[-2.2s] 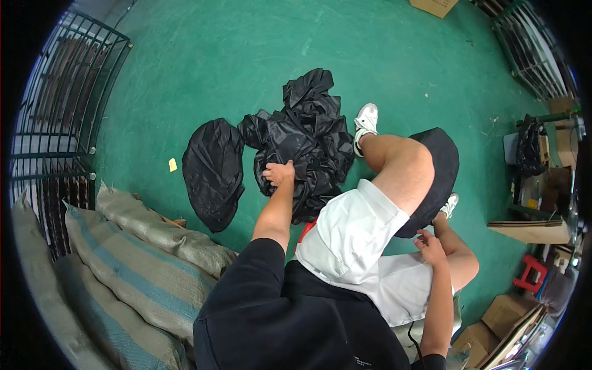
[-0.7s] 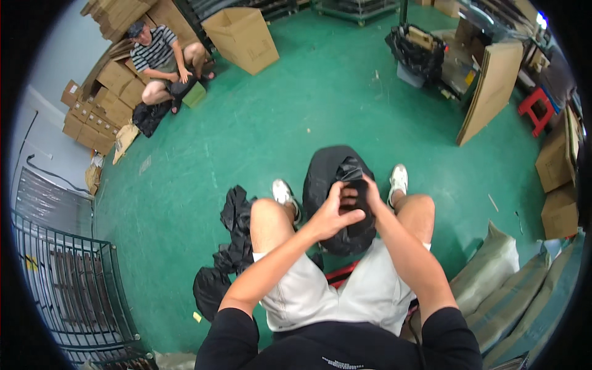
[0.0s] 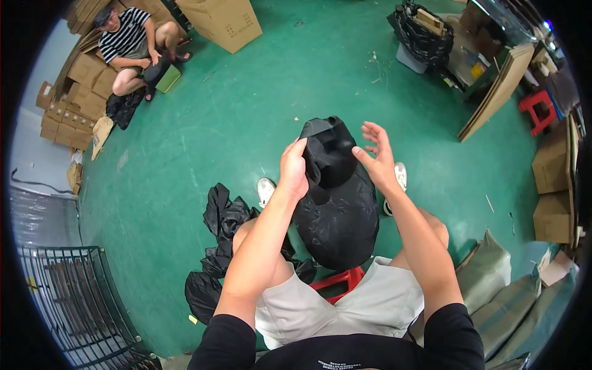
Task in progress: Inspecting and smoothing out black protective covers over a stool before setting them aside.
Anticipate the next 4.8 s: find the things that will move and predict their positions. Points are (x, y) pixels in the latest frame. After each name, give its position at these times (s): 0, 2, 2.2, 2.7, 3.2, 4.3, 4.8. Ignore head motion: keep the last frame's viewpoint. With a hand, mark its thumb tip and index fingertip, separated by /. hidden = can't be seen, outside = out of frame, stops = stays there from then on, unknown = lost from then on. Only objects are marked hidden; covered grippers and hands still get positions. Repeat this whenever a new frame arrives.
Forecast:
black fabric cover: (327, 151) (331, 187) (337, 179) (342, 186) stops
left hand: (304, 137)/(318, 134) (273, 142)/(294, 135) (290, 144)/(312, 139) (337, 171)/(343, 166) stops
right hand: (356, 148)/(365, 126) (413, 140)/(363, 143) (404, 128)/(361, 130) (351, 157)/(346, 152) stops

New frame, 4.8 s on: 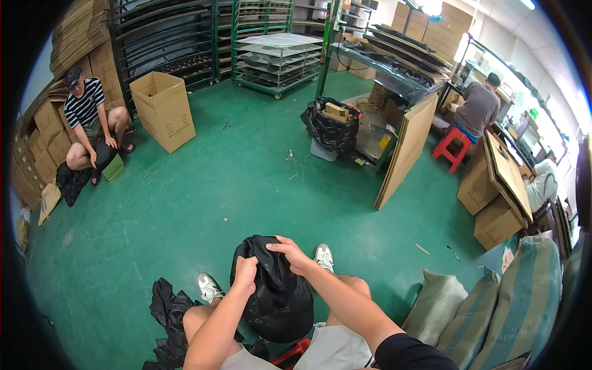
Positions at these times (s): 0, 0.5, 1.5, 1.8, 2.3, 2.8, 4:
black fabric cover: (267, 269) (268, 269) (268, 269) (266, 271) (265, 244) (264, 234) (248, 240)
left hand: (262, 257)/(266, 250) (262, 257)/(266, 250) (262, 257)/(265, 250) (262, 257)/(264, 250) (242, 241)/(246, 232) (212, 238)/(230, 229) (223, 248)/(227, 230)
right hand: (269, 244)/(264, 241) (268, 245)/(264, 243) (268, 245)/(263, 242) (268, 245)/(271, 238) (290, 224)/(283, 222) (314, 214)/(301, 198) (281, 237)/(277, 228)

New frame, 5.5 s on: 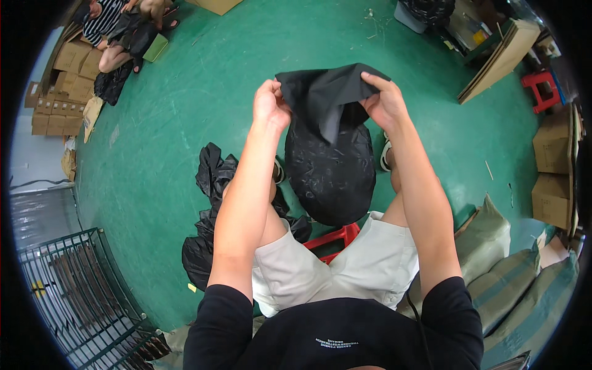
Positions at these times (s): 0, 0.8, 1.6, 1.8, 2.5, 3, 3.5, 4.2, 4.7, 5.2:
black fabric cover: (328, 97) (329, 149) (329, 153) (333, 151) (325, 158) (329, 158) (332, 155) (326, 170) stops
left hand: (278, 81)/(283, 76) (294, 158)/(297, 160) (311, 182)/(307, 192) (315, 183)/(309, 192) (315, 188)/(308, 197) (315, 188)/(310, 196) (307, 189)/(295, 185) (213, 219)/(208, 214) (272, 234)/(266, 234) (239, 230)/(245, 232)
right hand: (366, 74)/(361, 69) (362, 159)/(368, 158) (370, 174)/(372, 178) (375, 175)/(376, 179) (339, 121)/(347, 103) (350, 133)/(366, 120) (327, 181)/(328, 156) (389, 153)/(384, 143) (394, 163)/(391, 152) (394, 164)/(392, 153)

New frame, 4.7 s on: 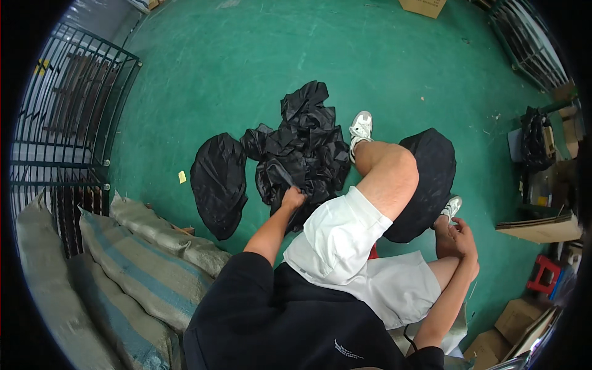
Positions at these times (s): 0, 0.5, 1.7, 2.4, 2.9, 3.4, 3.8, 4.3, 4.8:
black fabric cover: (285, 176) (285, 171) (465, 199) (487, 150) (473, 141) (475, 145) (478, 149) (470, 154) (487, 153)
left hand: (305, 196)/(298, 191) (280, 168)/(281, 174) (445, 205)/(451, 196) (479, 153)/(479, 132) (461, 95)/(464, 104) (472, 122)/(467, 99) (462, 109)/(465, 108) (459, 87)/(471, 105) (470, 109)/(477, 109)
right hand: (451, 226)/(453, 218) (450, 226)/(452, 218) (473, 198)/(469, 190) (490, 161)/(491, 147) (493, 174)/(497, 164) (493, 177)/(498, 175) (501, 178)/(503, 176) (500, 181)/(497, 176) (520, 196)/(507, 167)

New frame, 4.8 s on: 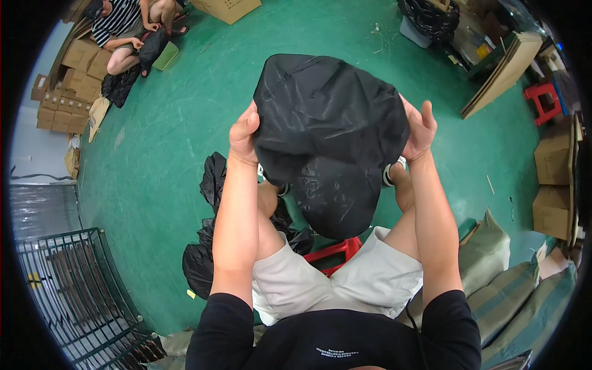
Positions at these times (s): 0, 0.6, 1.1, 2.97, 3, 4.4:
black fabric cover: (328, 113) (334, 116) (333, 111) (338, 170) (342, 169) (333, 178)
left hand: (252, 113)/(281, 85) (275, 95)/(292, 94) (282, 95)/(294, 91) (316, 184)/(307, 184) (322, 188)/(312, 187) (260, 239)/(256, 238)
right hand: (424, 100)/(381, 87) (417, 91)/(372, 92) (370, 103)/(366, 95) (375, 183)/(380, 184) (378, 184)/(382, 185) (410, 153)/(410, 153)

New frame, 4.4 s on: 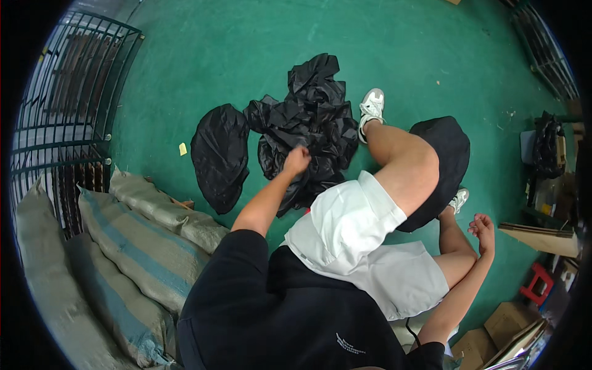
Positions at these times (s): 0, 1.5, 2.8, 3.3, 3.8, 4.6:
black fabric cover: hidden (524, 166) (493, 117) (498, 139) (490, 139) (501, 132)
left hand: (309, 157)/(304, 153) (475, 221)/(511, 183) (483, 97)/(494, 104) (492, 117)/(498, 125) (498, 115)/(503, 115) (482, 100)/(497, 92)
right hand: (477, 216)/(475, 216) (477, 205)/(465, 187) (506, 162)/(514, 159) (512, 152)/(510, 144) (501, 158)/(504, 159) (517, 166)/(519, 157)

